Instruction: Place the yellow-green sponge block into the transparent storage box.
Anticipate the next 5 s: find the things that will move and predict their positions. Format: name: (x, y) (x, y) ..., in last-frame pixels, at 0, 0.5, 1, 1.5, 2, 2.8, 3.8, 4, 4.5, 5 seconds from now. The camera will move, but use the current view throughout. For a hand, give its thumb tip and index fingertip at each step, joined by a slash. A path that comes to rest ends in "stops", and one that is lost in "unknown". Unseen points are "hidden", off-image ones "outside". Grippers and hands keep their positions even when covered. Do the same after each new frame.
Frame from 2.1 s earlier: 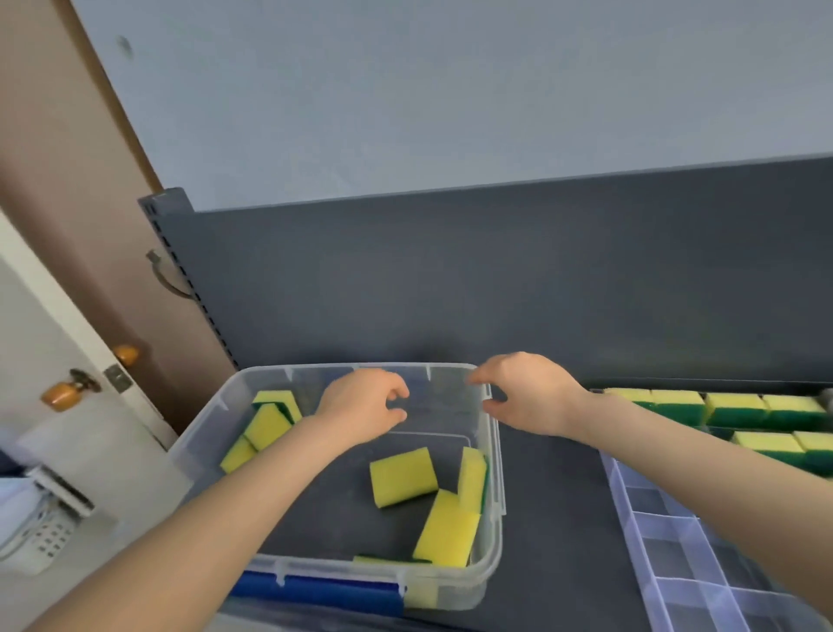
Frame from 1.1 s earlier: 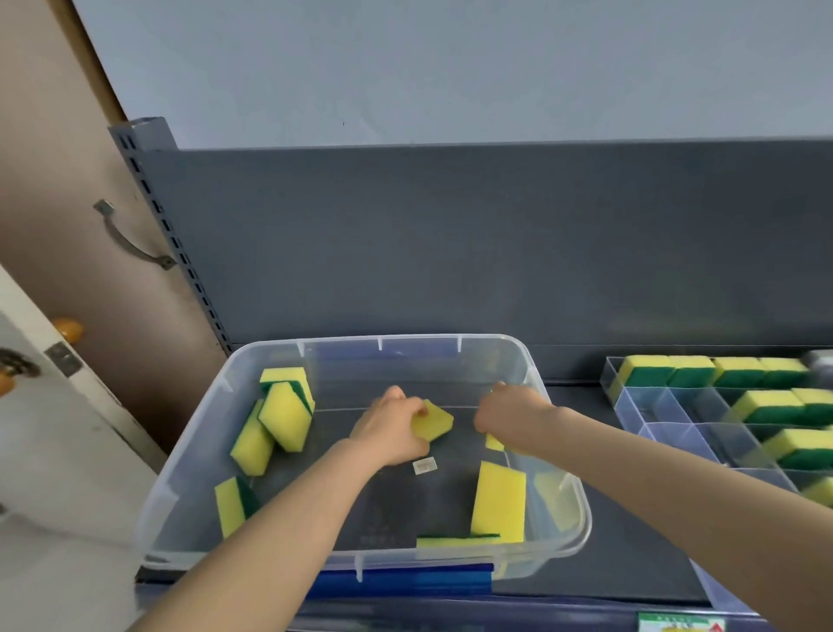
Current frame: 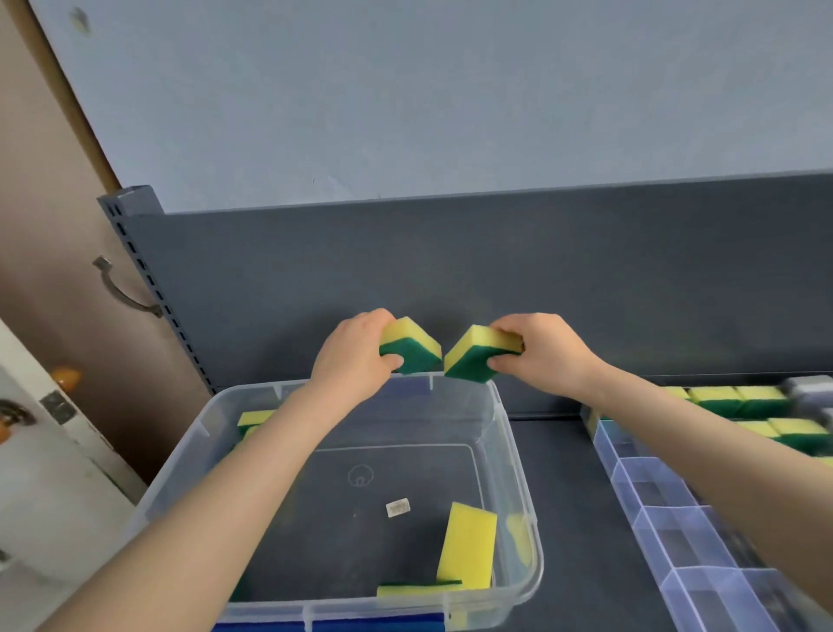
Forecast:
yellow-green sponge: (413, 347) (538, 332) (650, 376) (657, 412) (643, 433) (640, 440) stops
yellow-green sponge: (479, 353) (615, 350) (725, 388) (715, 417) (688, 435) stops
yellow-green sponge: (419, 590) (419, 590) hidden hidden hidden hidden hidden hidden (419, 590) (381, 503)
yellow-green sponge: (467, 546) (467, 546) (467, 546) (467, 546) (467, 546) (467, 546) (467, 546) (467, 546) (439, 479) (429, 466)
left hand: (396, 350)/(390, 329) (523, 335)/(515, 307) (634, 371)/(631, 338) (639, 409)/(638, 388) (628, 433)/(623, 406) (609, 414)/(598, 385) (348, 490)/(349, 466) (384, 511)/(387, 486) (408, 580)/(401, 563) (348, 488)/(379, 481)
right hand: (490, 359)/(485, 341) (626, 354)/(622, 326) (730, 386)/(716, 357) (715, 414)/(695, 386) (696, 439)/(675, 419) (674, 414)/(649, 380) (461, 530)/(437, 483) (463, 566)/(441, 506) (456, 474)/(454, 446) (447, 463)/(439, 440)

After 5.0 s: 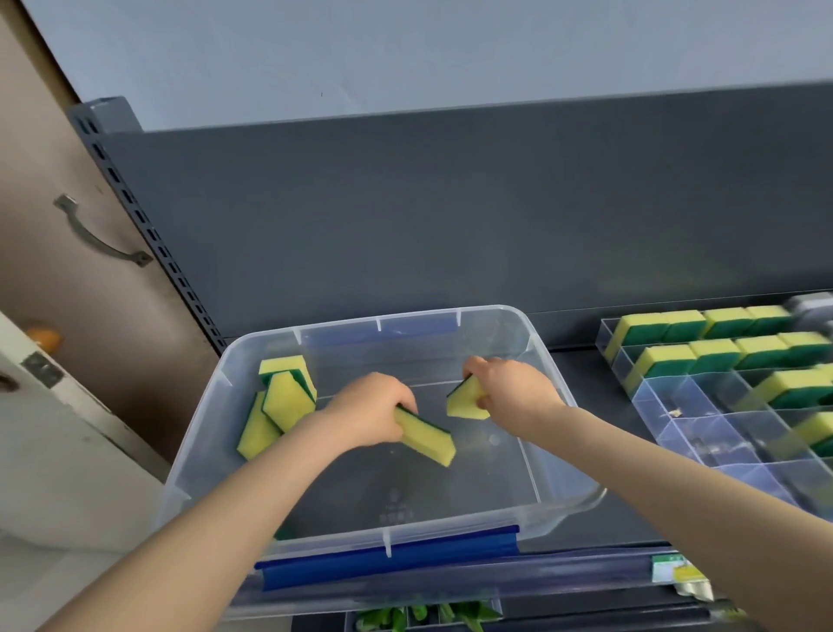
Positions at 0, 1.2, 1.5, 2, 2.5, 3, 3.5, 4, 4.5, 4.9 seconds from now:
yellow-green sponge: (424, 437) (433, 342) (529, 316) (689, 305) (718, 369) (703, 390) (694, 394) stops
yellow-green sponge: (467, 399) (523, 343) (629, 318) (775, 315) (764, 366) (739, 388) (730, 392) (735, 391) stops
left hand: (390, 425)/(419, 416) (427, 335)/(440, 296) (520, 308)/(533, 268) (683, 291)/(691, 255) (710, 365)/(715, 334) (688, 384)/(699, 372) (683, 395)/(686, 372) (628, 354)/(613, 321) (409, 379)/(395, 349) (267, 376)/(276, 351)
right hand: (486, 394)/(475, 374) (539, 341)/(532, 291) (641, 317)/(630, 272) (789, 315)/(775, 273) (777, 364)/(746, 333) (759, 380)/(717, 358) (751, 392)/(710, 366) (697, 345)/(670, 305) (505, 360)/(483, 324) (401, 379)/(384, 349)

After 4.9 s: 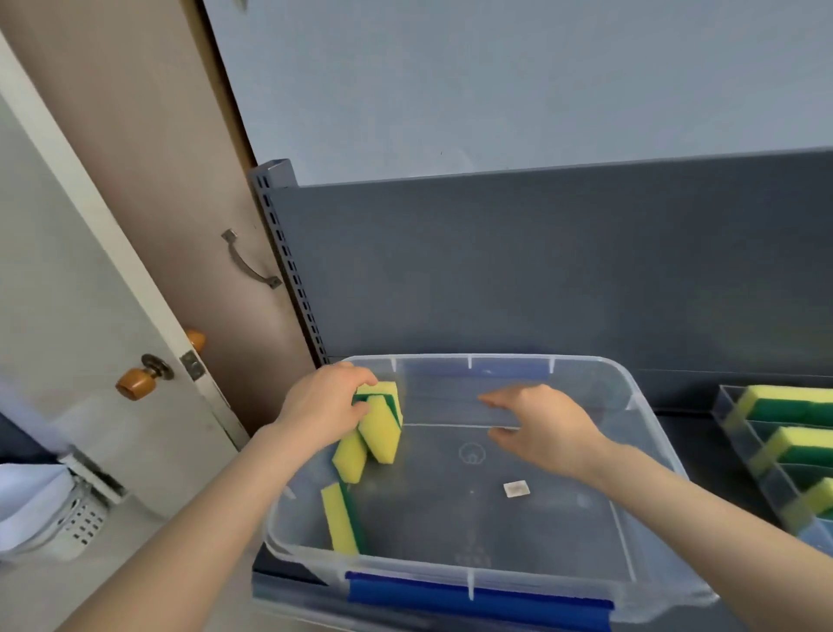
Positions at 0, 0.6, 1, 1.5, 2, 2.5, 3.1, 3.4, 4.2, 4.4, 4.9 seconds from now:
yellow-green sponge: (379, 429) (396, 432) (363, 423) (369, 422) (430, 401) (531, 387) outside outside outside outside outside
yellow-green sponge: (381, 394) (383, 394) (384, 395) (415, 409) (514, 404) (622, 402) outside outside outside outside outside
left hand: (368, 398)/(377, 375) (365, 411)/(388, 406) (351, 417)/(358, 402) (361, 415)/(363, 403) (426, 393)/(426, 379) (528, 375)/(538, 352) outside outside outside outside outside
right hand: (491, 419)/(476, 388) (438, 405)/(425, 386) (390, 392)/(385, 390) (424, 409)/(422, 400) (521, 404)/(519, 378) (636, 399)/(633, 371) outside outside outside outside outside

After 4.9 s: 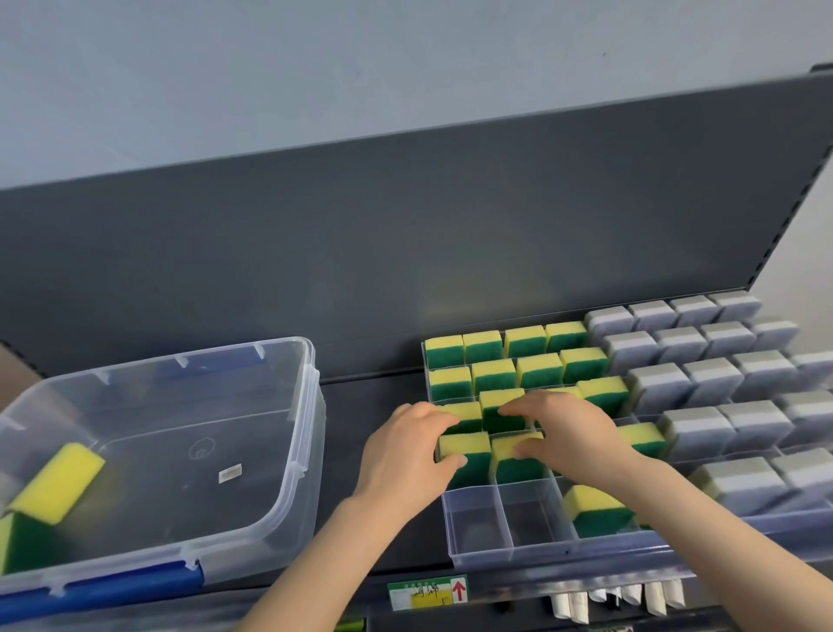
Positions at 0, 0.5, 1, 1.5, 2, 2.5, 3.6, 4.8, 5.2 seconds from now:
yellow-green sponge: (59, 483) (59, 483) (59, 483) (59, 483) (53, 500) (86, 460) (119, 484) (107, 416) (202, 386)
yellow-green sponge: (26, 542) (26, 542) (26, 542) (26, 542) (26, 542) (22, 559) (199, 464) (208, 429) (303, 393)
left hand: (468, 445)/(464, 405) (316, 413)/(313, 388) (88, 427)/(87, 387) (32, 458)/(56, 430) (67, 461)/(88, 450) (93, 441)/(118, 418) (121, 483)/(162, 440) (105, 414)/(120, 381) (203, 383)/(211, 343)
right hand: (508, 442)/(494, 398) (371, 403)/(365, 367) (210, 422)/(213, 381) (100, 474)/(110, 436) (87, 486)/(97, 455) (50, 529)/outside (202, 460)/(193, 449) (197, 434)/(206, 386) (303, 400)/(305, 349)

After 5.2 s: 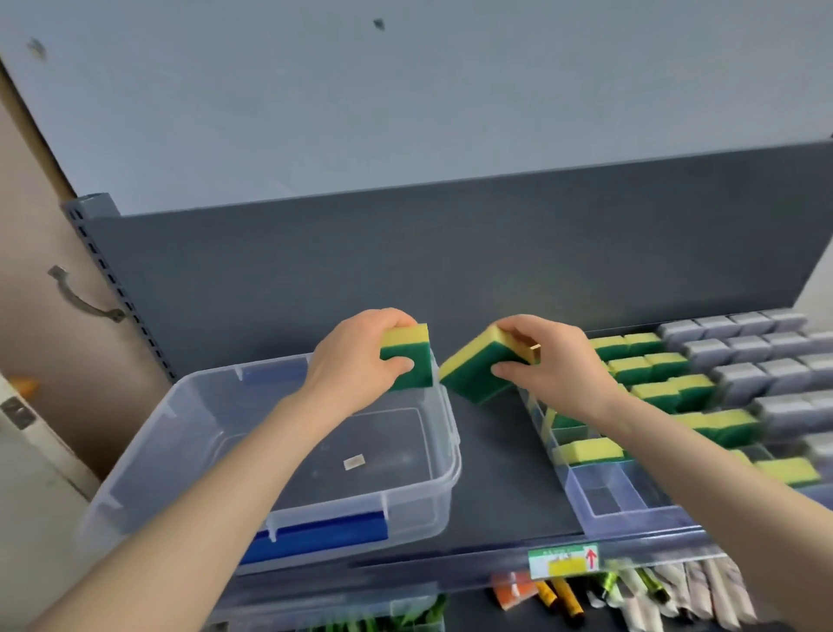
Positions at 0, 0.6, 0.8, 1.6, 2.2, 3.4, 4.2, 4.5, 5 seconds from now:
yellow-green sponge: (407, 357) (612, 424) (620, 456) (610, 446) (613, 479) (613, 492) stops
yellow-green sponge: (485, 365) (702, 406) (702, 435) (655, 445) (660, 476) stops
left hand: (407, 355)/(415, 323) (608, 421)/(605, 382) (620, 450)/(613, 411) (611, 439)/(606, 403) (613, 474)/(603, 435) (577, 430)/(569, 412) (577, 416)/(561, 399) (571, 407)/(560, 377) (560, 391)/(552, 379)
right hand: (495, 367)/(492, 328) (704, 405)/(683, 362) (702, 431)/(674, 388) (665, 436)/(631, 410) (658, 469)/(628, 438) (632, 425)/(608, 405) (642, 422)/(615, 389) (629, 392)/(608, 372) (630, 394)/(607, 378)

